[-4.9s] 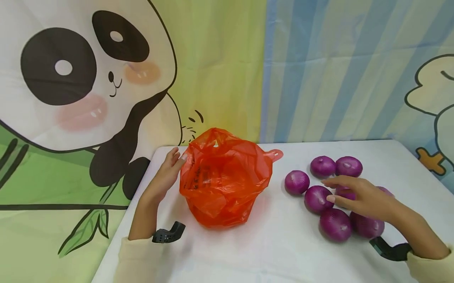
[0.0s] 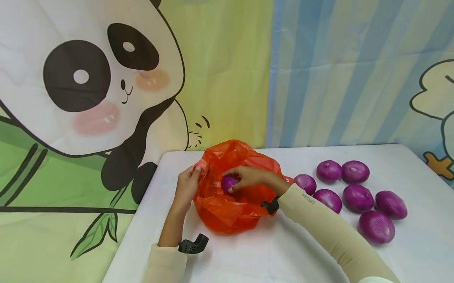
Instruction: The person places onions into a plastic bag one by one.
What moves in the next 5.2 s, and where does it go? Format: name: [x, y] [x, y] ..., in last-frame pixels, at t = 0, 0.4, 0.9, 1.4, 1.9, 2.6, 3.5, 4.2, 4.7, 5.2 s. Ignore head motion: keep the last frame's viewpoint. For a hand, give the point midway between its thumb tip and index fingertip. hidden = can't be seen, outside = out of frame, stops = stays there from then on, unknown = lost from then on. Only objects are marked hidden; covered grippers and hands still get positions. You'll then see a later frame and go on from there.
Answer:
purple onion: [305, 185] [305, 185] [305, 185] [305, 185] [305, 185] [305, 185] [305, 185] [305, 182] [307, 170] [306, 157]
right hand: [223, 185] [224, 185] [224, 185] [232, 181] [252, 175] [298, 175] [300, 179] [300, 185] [302, 173] [305, 160]

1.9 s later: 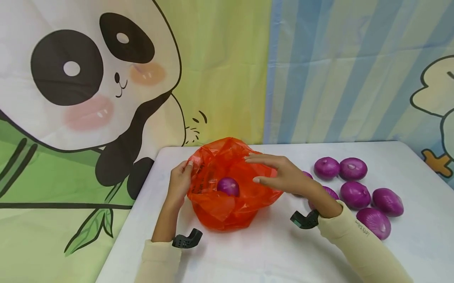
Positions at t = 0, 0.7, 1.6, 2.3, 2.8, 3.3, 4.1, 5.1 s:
purple onion: [307, 175] [307, 175] [307, 175] [302, 181] [304, 169] [302, 156] [280, 141] [238, 130]
right hand: [249, 172] [295, 172] [298, 176] [297, 183] [300, 171] [303, 157] [284, 140] [240, 129]

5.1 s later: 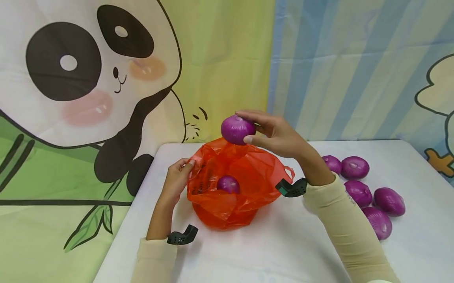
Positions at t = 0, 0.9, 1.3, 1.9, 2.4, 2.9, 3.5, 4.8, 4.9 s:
purple onion: [238, 130] [222, 143] [218, 151] [218, 158] [220, 160] [221, 172] [226, 172] [236, 172] [236, 172]
right hand: [240, 127] [221, 141] [216, 151] [216, 158] [218, 160] [217, 172] [222, 172] [231, 171] [232, 171]

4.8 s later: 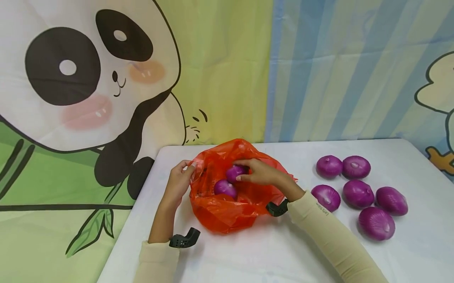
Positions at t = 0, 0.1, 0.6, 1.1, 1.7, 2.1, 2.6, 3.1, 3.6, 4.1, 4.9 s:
purple onion: [237, 174] [237, 174] [239, 176] [240, 178] [242, 182] stops
right hand: [232, 172] [232, 173] [234, 176] [233, 177] [237, 177] [252, 181] [273, 191] [296, 186] [313, 189] [321, 187] [317, 197]

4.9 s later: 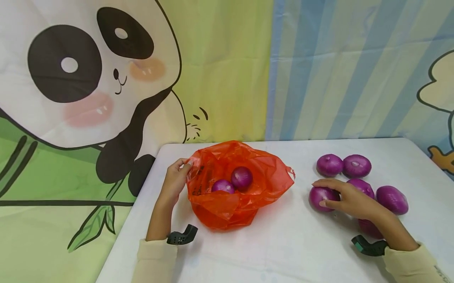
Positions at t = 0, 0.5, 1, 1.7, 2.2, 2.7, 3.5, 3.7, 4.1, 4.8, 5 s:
purple onion: [323, 197] [322, 191] [322, 181] [303, 159] [281, 151] [254, 152] [233, 168] [232, 172] [230, 177] [233, 181] [235, 184]
right hand: [317, 196] [315, 190] [317, 177] [300, 154] [279, 147] [252, 149] [227, 167] [225, 170] [222, 175] stops

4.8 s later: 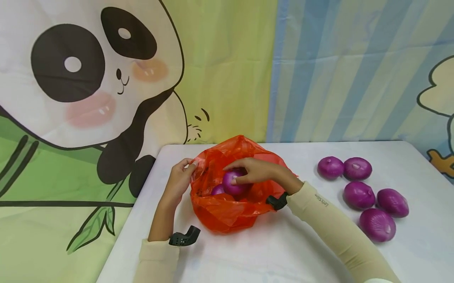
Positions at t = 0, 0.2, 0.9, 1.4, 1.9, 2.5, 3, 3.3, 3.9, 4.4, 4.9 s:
purple onion: [236, 182] [238, 186] [248, 194] stops
right hand: [225, 178] [226, 178] [228, 182] [235, 188] [256, 186] [286, 185] [307, 190] [320, 194] [351, 203] [376, 204] [364, 215]

